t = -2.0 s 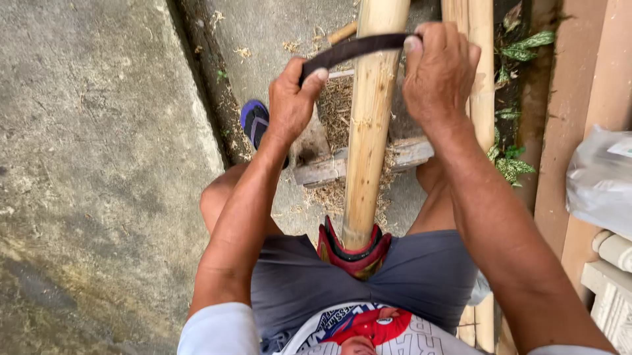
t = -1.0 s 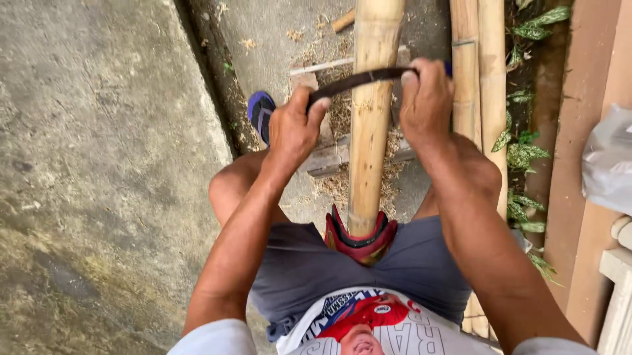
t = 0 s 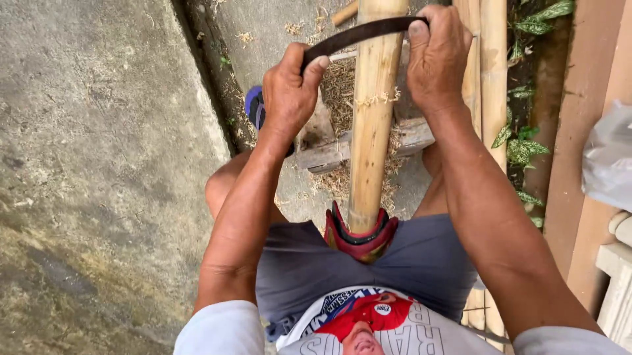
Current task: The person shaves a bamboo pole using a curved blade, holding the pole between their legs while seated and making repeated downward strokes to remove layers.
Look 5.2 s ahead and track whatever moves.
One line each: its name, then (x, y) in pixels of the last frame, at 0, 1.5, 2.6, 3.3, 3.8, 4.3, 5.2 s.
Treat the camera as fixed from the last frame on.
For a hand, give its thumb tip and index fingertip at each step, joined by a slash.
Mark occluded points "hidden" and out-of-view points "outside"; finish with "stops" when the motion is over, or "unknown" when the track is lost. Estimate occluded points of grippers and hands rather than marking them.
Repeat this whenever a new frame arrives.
curved dark blade: (354, 35) (348, 28) (355, 74) (354, 111) (361, 16) (365, 54) (369, 31)
left hand: (325, 60)/(314, 68) (321, 47)/(313, 59) (319, 79)/(314, 78) (329, 124)/(321, 115) (336, 54)/(322, 60) (340, 76)/(325, 84) (342, 71)/(334, 65)
right hand: (421, 33)/(421, 30) (416, 27)/(419, 28) (411, 72)/(412, 69) (409, 101)/(410, 95) (425, 1)/outside (418, 37)/(416, 39) (495, 17)/(501, 5)

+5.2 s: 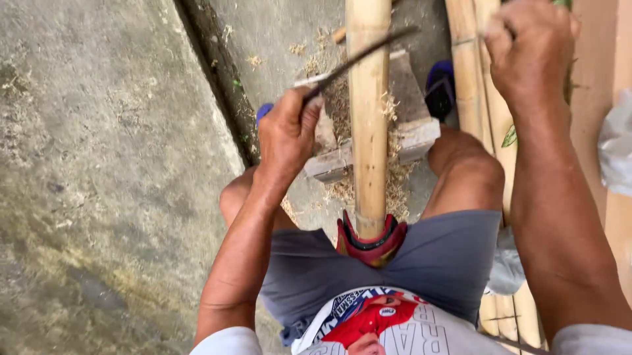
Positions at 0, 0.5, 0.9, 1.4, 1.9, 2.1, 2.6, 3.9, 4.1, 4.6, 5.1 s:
curved dark blade: (349, 64) (349, 79) (352, 86) (346, 79) (342, 38) (341, 67) (345, 37) (350, 76) (354, 42) (354, 89) (350, 57)
left hand: (327, 101)/(320, 96) (322, 109)/(309, 109) (322, 108)/(313, 117) (319, 101)/(309, 107) (312, 78)/(303, 83) (312, 86)/(303, 89) (322, 77)/(311, 86) (329, 96)/(317, 90) (329, 74)/(315, 84) (328, 112)/(318, 116) (326, 86)/(318, 91)
right hand: (472, 37)/(477, 27) (406, 58)/(413, 76) (407, 64)/(404, 68) (406, 57)/(405, 51) (407, 24)/(408, 20) (406, 39)/(407, 34) (409, 13)/(410, 11) (412, 49)/(410, 53) (410, 23)/(406, 23) (410, 69)/(409, 67) (412, 32)/(409, 39)

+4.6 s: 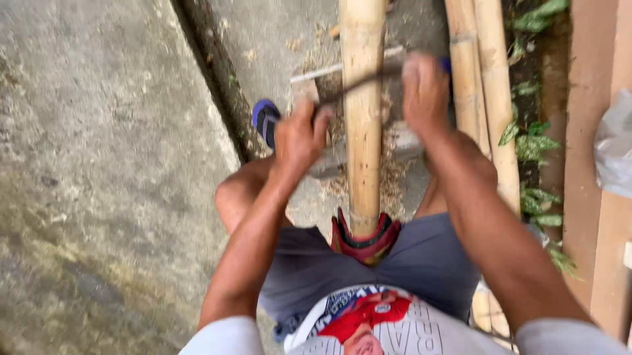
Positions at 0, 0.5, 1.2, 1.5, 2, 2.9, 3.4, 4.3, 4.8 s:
curved dark blade: (353, 87) (348, 54) (352, 65) (353, 77) (353, 75) (356, 86) (350, 92) (355, 63) (355, 44)
left hand: (327, 109)/(317, 113) (324, 84)/(317, 89) (327, 90)/(316, 102) (328, 101)/(317, 109) (329, 100)/(316, 104) (333, 107)/(320, 115) (324, 108)/(317, 117) (333, 92)/(319, 98) (330, 71)/(318, 83)
right hand: (409, 66)/(408, 64) (410, 29)/(408, 37) (405, 53)/(405, 49) (404, 61)/(402, 59) (408, 57)/(408, 54) (410, 57)/(407, 57) (407, 71)/(405, 73) (407, 44)/(406, 38) (416, 30)/(418, 24)

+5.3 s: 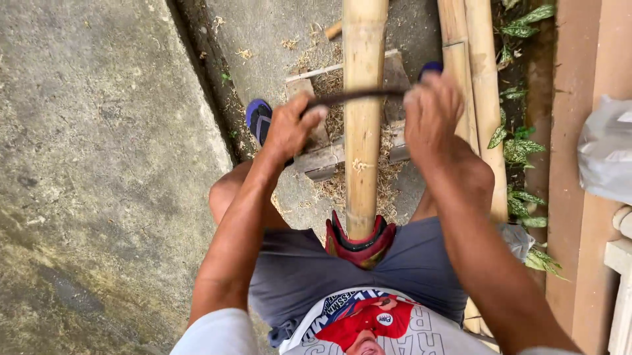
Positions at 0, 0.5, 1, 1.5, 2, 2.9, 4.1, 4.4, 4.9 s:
curved dark blade: (351, 95) (353, 119) (349, 83) (352, 102) (359, 103) (351, 147) (280, 159) (277, 149) (301, 142)
thick bamboo pole: (362, 113) (362, 113) (362, 113) (362, 113) (362, 113) (362, 113) (374, 128) (367, 101) (376, 111)
left hand: (325, 112)/(319, 115) (324, 112)/(320, 104) (325, 104)/(321, 101) (326, 119)/(325, 121) (337, 120)/(333, 121) (327, 153)/(322, 152) (277, 197)/(282, 198) (278, 188)/(284, 191) (299, 175)/(301, 178)
right hand: (411, 96)/(414, 97) (405, 127)/(406, 129) (409, 90)/(412, 92) (409, 106)/(413, 109) (420, 96)/(421, 100) (403, 147)/(406, 142) (357, 209)/(351, 189) (398, 18)/outside (354, 131)/(400, 102)

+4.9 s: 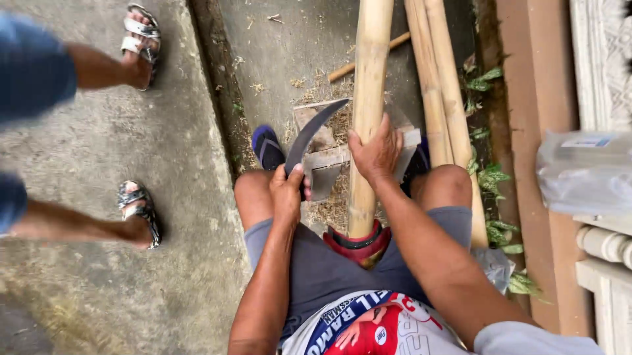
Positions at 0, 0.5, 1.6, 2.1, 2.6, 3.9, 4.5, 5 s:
curved dark blade: (304, 135) (304, 128) (300, 109) (316, 119) (331, 132) (365, 181) (361, 181) (379, 145)
thick bamboo pole: (368, 113) (363, 104) (362, 114) (364, 135) (362, 154) (352, 152) (347, 139) (366, 127)
left hand: (301, 165)/(303, 169) (301, 164)/(303, 167) (300, 146)/(301, 147) (313, 152)/(312, 154) (333, 167)/(323, 163) (352, 204)/(345, 197) (351, 208)/(341, 200) (365, 167)/(354, 163)
right hand: (350, 130)/(388, 106) (351, 175)/(375, 158) (346, 184)/(363, 170) (347, 182)/(359, 167) (396, 234)/(396, 217) (406, 231)/(406, 230) (407, 235)/(405, 234) (420, 238)/(417, 237)

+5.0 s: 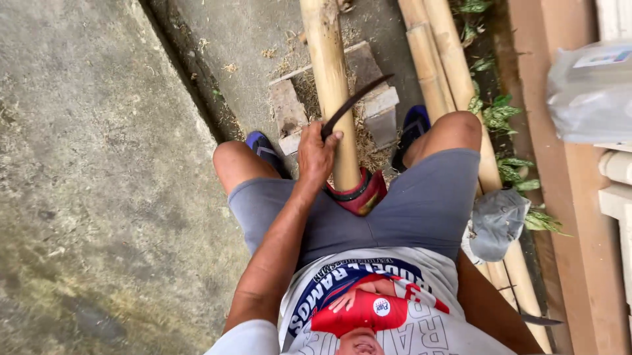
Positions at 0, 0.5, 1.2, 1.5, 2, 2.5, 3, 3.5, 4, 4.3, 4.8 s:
curved dark blade: (351, 103) (358, 56) (354, 56) (352, 62) (355, 73) outside outside outside outside outside outside
thick bamboo pole: (331, 84) (336, 52) (333, 49) (336, 45) (340, 49) (339, 39) (337, 40) stops
left hand: (339, 131)/(327, 128) (351, 91)/(331, 84) (349, 92)/(327, 83) (352, 92)/(333, 89) (350, 101)/(330, 99) outside outside/(294, 6) outside outside (316, 1)/(310, 14) outside/(303, 4)
right hand: (425, 194)/(423, 193) (484, 152)/(481, 148) (466, 92)/(466, 82) (382, 52)/(385, 39) (384, 63)/(384, 57) (334, 107)/(369, 69) (329, 113)/(365, 76) stops

